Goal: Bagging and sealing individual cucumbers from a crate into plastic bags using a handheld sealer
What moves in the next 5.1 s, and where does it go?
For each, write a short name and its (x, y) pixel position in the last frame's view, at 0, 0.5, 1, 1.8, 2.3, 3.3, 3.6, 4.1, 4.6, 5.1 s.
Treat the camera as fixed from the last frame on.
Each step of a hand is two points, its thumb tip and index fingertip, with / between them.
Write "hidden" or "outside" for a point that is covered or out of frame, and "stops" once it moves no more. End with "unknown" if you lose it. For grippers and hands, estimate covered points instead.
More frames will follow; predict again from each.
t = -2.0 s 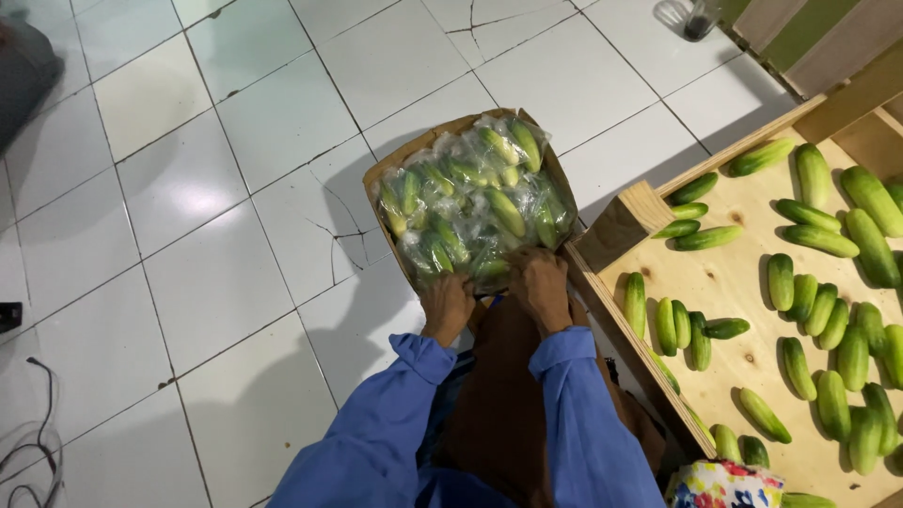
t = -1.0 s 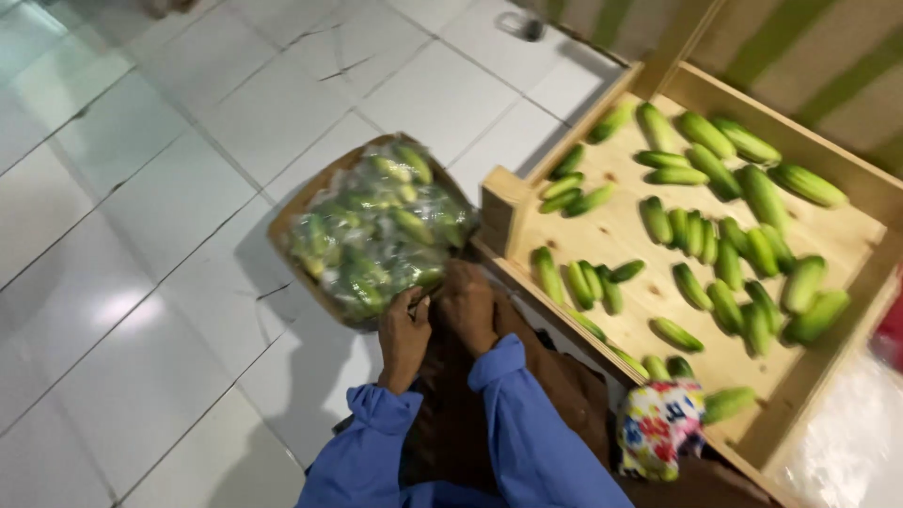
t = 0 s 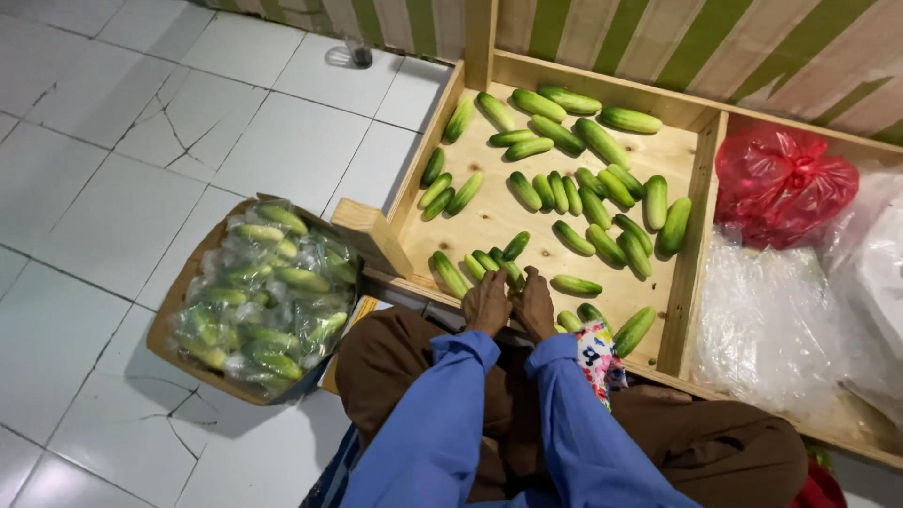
floral cloth: (598, 360) (598, 360) (598, 360) (581, 372) (539, 388) (533, 406) (560, 373) (549, 409) (542, 398) (568, 400)
small green cucumber: (508, 265) (508, 265) (508, 271) (495, 276) (519, 326) (536, 354) (554, 383) (549, 369) (512, 355) (541, 346)
left hand: (507, 298)/(505, 276) (508, 295)/(507, 280) (526, 282)/(503, 283) (509, 284)/(493, 261) (518, 313)/(525, 291) (525, 350)/(533, 343) (565, 387)/(559, 367) (539, 364)/(552, 351) (502, 338)/(543, 356) (543, 323)/(563, 339)
right hand: (513, 295)/(525, 267) (520, 285)/(519, 272) (516, 301)/(523, 284) (583, 385)/(596, 359) (569, 410)/(571, 364) (554, 440)/(560, 402) (567, 429)/(571, 408) (572, 400)/(552, 413) (556, 407)/(565, 408) (630, 388)/(626, 397)

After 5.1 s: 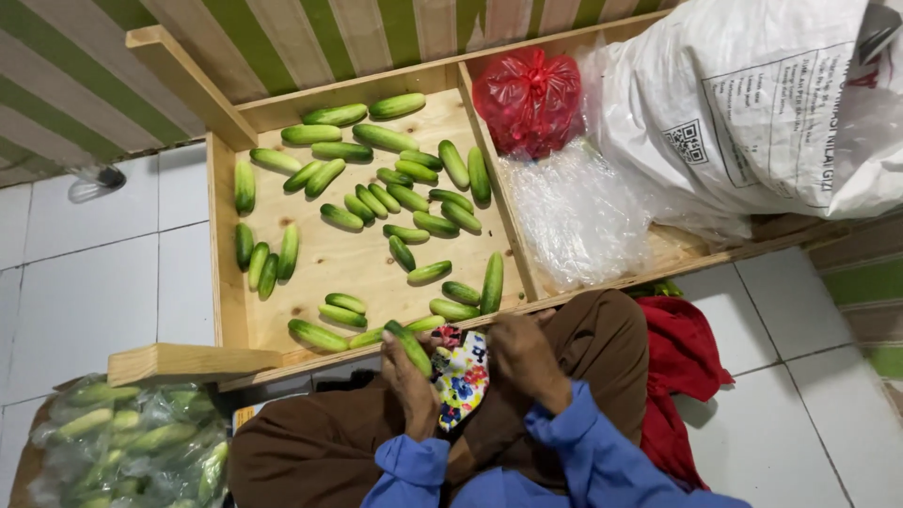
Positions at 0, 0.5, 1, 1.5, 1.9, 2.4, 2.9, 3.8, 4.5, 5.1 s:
small green cucumber: (409, 349) (507, 269) (534, 247) (519, 244) (488, 261) (430, 316) (405, 350) (404, 369) (412, 384) (406, 367)
small clear plastic bag: hidden hidden hidden (553, 223) (518, 248) (460, 290) (428, 307) (405, 297) (396, 323) (385, 327)
left hand: (384, 336)/(413, 335) (499, 244)/(515, 255) (534, 223)/(539, 237) (510, 211)/(519, 224) (477, 228)/(492, 234) (408, 286)/(439, 280) (384, 323)/(409, 317) (395, 345)/(384, 323) (388, 357)/(415, 360) (382, 349)/(404, 331)
right hand: (495, 336)/(497, 344) (540, 248)/(533, 234) (549, 226)/(549, 210) (544, 224)/(544, 219) (517, 250)/(517, 233) (464, 292)/(464, 268) (447, 305)/(460, 301) (432, 314)/(431, 311) (445, 340)/(436, 329) (400, 391)/(410, 364)

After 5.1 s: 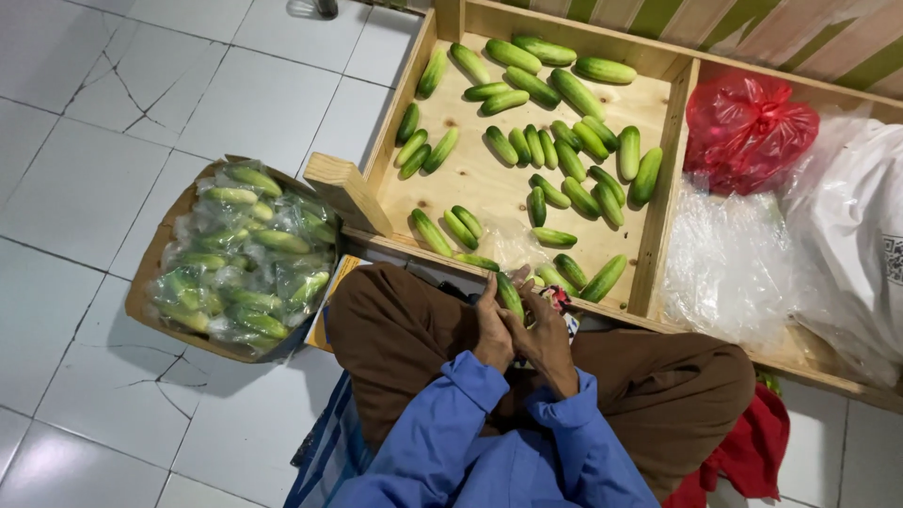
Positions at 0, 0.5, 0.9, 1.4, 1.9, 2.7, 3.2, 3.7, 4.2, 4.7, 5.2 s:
small green cucumber: (509, 296) (549, 302) (527, 307) (529, 302) (518, 265) (539, 259) (536, 268) (541, 267) (549, 261) (542, 274) (540, 282)
small clear plastic bag: (511, 254) (499, 259) (504, 260) (511, 276) (512, 260) (543, 257) (540, 264) (545, 264) (552, 256) (545, 272) (543, 277)
left hand: (496, 270)/(518, 268) (499, 281)/(493, 286) (502, 277)/(507, 295) (515, 296)/(518, 318) (519, 252)/(518, 261) (531, 246)/(550, 235) (521, 243)/(536, 236) (535, 256)/(539, 246) (552, 253)/(544, 242) (560, 242)/(552, 240) (551, 258)/(550, 250)
right hand: (499, 312)/(516, 296) (536, 306)/(546, 291) (516, 311)/(534, 295) (533, 318)/(534, 291) (547, 280)/(540, 280) (557, 286)/(550, 272) (560, 280)/(563, 266) (586, 261)/(588, 227) (574, 254)/(579, 245) (561, 267)/(589, 219) (566, 259)/(576, 251)

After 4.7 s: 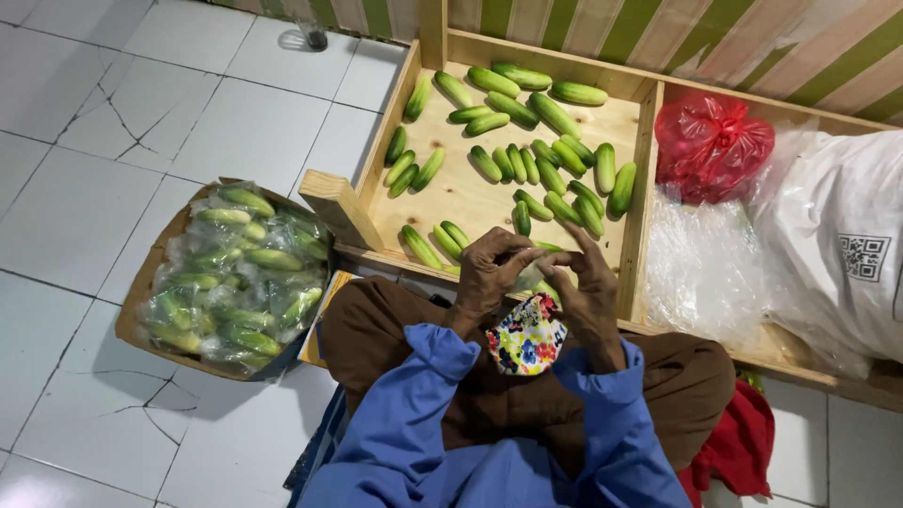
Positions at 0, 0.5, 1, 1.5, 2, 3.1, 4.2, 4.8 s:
small green cucumber: (526, 275) (525, 282) (528, 283) (505, 299) (500, 303) (501, 249) hidden (496, 294)
small clear plastic bag: (529, 272) (528, 278) (531, 277) (508, 296) (502, 300) (496, 252) (493, 267) (498, 288)
left hand: (542, 244)/(534, 242) (533, 259)/(533, 251) (545, 252)/(552, 247) (541, 270)/(538, 242) (535, 270)/(538, 262) (477, 264)/(501, 279) (493, 276)/(502, 269) (495, 266)/(498, 262)
right hand: (544, 268)/(567, 221) (548, 260)/(556, 252) (544, 262)/(556, 248) (535, 280)/(553, 232) (535, 277)/(539, 264) (531, 340)/(531, 321) (509, 282)/(503, 278) (501, 263)/(504, 258)

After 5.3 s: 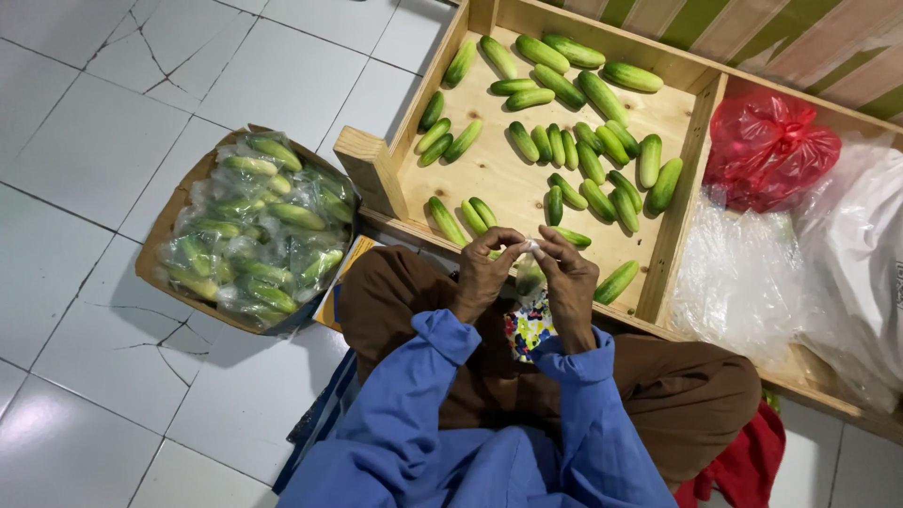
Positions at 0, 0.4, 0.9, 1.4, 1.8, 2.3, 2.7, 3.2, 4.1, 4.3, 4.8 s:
small green cucumber: (526, 275) (531, 272) (523, 278) (506, 279) (496, 276) (492, 275) (473, 264) (410, 266) (320, 208) (319, 197) (314, 195)
small clear plastic bag: (528, 270) (534, 266) (526, 273) (507, 273) (495, 270) (494, 265) (475, 255) (409, 261) (318, 204) (321, 194) (316, 192)
left hand: (530, 241)/(524, 236) (537, 255)/(537, 244) (526, 260)/(525, 247) (500, 246)/(499, 246) (486, 246)/(491, 249) (489, 246)/(492, 243) (466, 247)/(471, 238) (393, 248)/(399, 246) (294, 184)/(295, 182) stops
right hand: (531, 251)/(532, 239) (535, 250)/(536, 246) (529, 252)/(524, 255) (513, 254)/(512, 249) (505, 255)/(501, 245) (495, 257)/(497, 245) (477, 253)/(475, 249) (412, 253)/(407, 239) (332, 231)/(341, 210) (333, 242)/(331, 225) (312, 235)/(319, 241)

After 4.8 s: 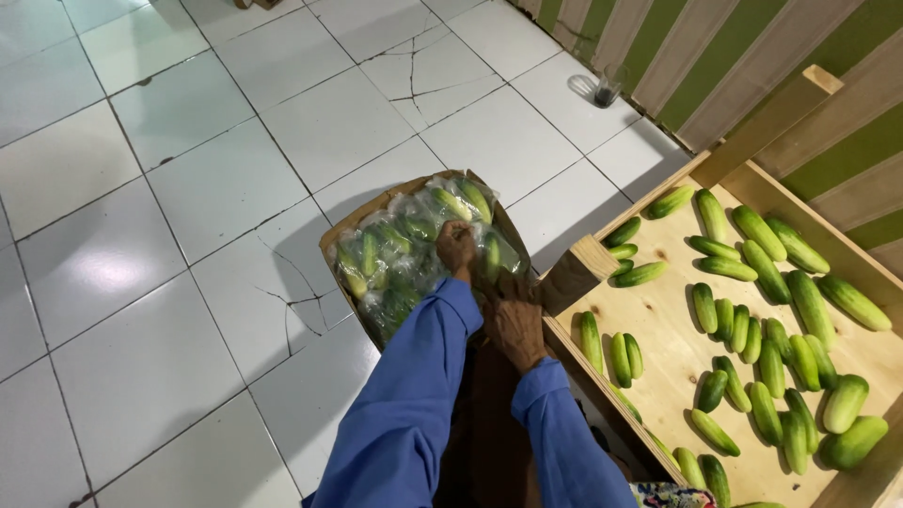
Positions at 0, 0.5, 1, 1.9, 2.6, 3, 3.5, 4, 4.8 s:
floral cloth: (672, 495) (672, 495) (672, 495) (672, 495) (672, 495) (672, 495) (672, 495) (672, 495) outside
light green cucumber: (713, 432) (713, 432) (713, 432) (713, 432) (713, 432) (713, 432) (713, 432) (693, 420) (712, 427)
left hand: (469, 228)/(469, 227) (480, 231)/(481, 221) (476, 229)/(476, 222) (468, 241)/(469, 233) (590, 358)/(604, 356) (655, 418)/(667, 419) (703, 451)/(733, 438) (705, 450)/(721, 428) (731, 446)/(705, 424)
right hand: (486, 300)/(487, 308) (486, 297)/(504, 266) (486, 296)/(500, 273) (498, 307)/(503, 301) (547, 375)/(560, 351) (643, 459)/(654, 435) (721, 457)/(754, 446) (691, 444)/(712, 425) (679, 481)/(703, 478)

